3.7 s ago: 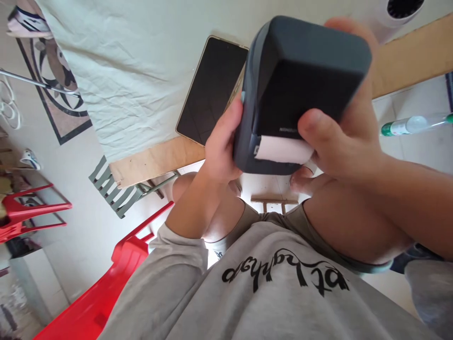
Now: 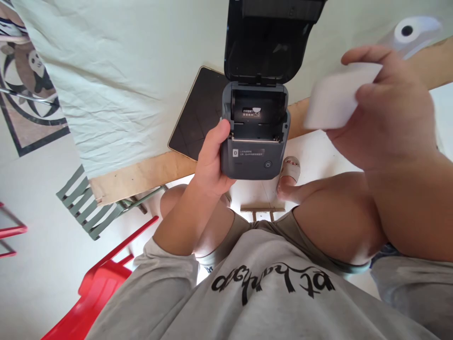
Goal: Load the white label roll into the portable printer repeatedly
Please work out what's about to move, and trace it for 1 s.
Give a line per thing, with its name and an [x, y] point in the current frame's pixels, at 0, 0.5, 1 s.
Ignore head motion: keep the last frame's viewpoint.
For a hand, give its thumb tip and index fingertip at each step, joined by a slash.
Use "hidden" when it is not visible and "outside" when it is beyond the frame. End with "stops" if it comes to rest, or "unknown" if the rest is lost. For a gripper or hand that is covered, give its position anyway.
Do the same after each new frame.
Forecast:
white label roll: [341, 97] [336, 116] [325, 125]
right hand: [322, 102]/[331, 64] [312, 122]/[309, 93] [304, 132]/[305, 102]

